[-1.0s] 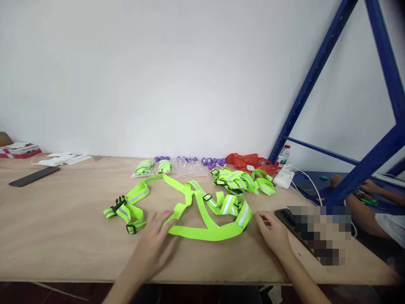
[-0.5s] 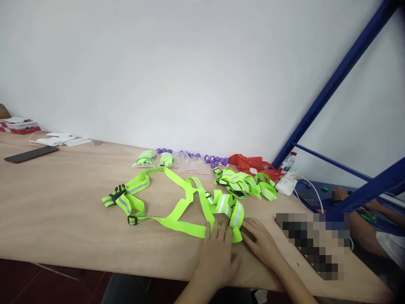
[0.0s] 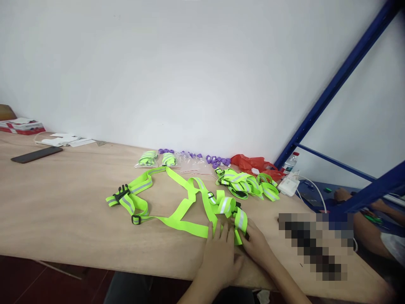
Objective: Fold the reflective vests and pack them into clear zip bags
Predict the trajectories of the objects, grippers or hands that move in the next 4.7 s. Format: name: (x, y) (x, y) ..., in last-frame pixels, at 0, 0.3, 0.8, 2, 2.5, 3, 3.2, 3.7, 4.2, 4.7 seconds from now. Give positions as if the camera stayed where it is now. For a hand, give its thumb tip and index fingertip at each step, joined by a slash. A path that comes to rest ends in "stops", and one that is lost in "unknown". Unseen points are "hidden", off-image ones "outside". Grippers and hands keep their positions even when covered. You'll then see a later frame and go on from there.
left hand: (247, 256)/(236, 224) (250, 256)/(236, 226) (249, 258)/(237, 230) (249, 260)/(239, 233) (247, 260)/(238, 233) (246, 260)/(238, 233) (246, 261)/(238, 234) (234, 254)/(230, 226) (224, 244)/(228, 230) (219, 244)/(224, 231)
right hand: (239, 229)/(232, 221) (247, 224)/(242, 221) (257, 244)/(248, 229) (241, 216)/(245, 214) (257, 213)/(259, 209) (296, 198)/(298, 188) (288, 202)/(288, 196) (234, 234)/(230, 239) (247, 246)/(240, 234) (260, 246)/(255, 234)

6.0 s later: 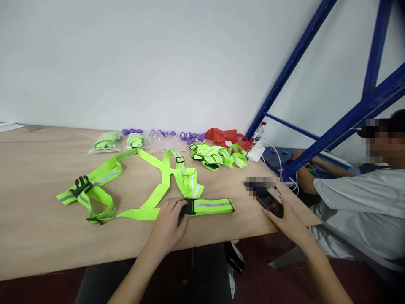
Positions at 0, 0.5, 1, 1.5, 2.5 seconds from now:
black smartphone: (266, 198) (253, 196) (250, 191) stops
left hand: (185, 214)/(189, 204) (190, 214)/(191, 204) (220, 257)/(224, 258) (255, 284)/(254, 279) (244, 295)/(240, 280)
right hand: (263, 207)/(279, 196) (245, 205)/(263, 192) (244, 201)/(246, 189) (243, 201)/(253, 189) (243, 200)/(245, 195)

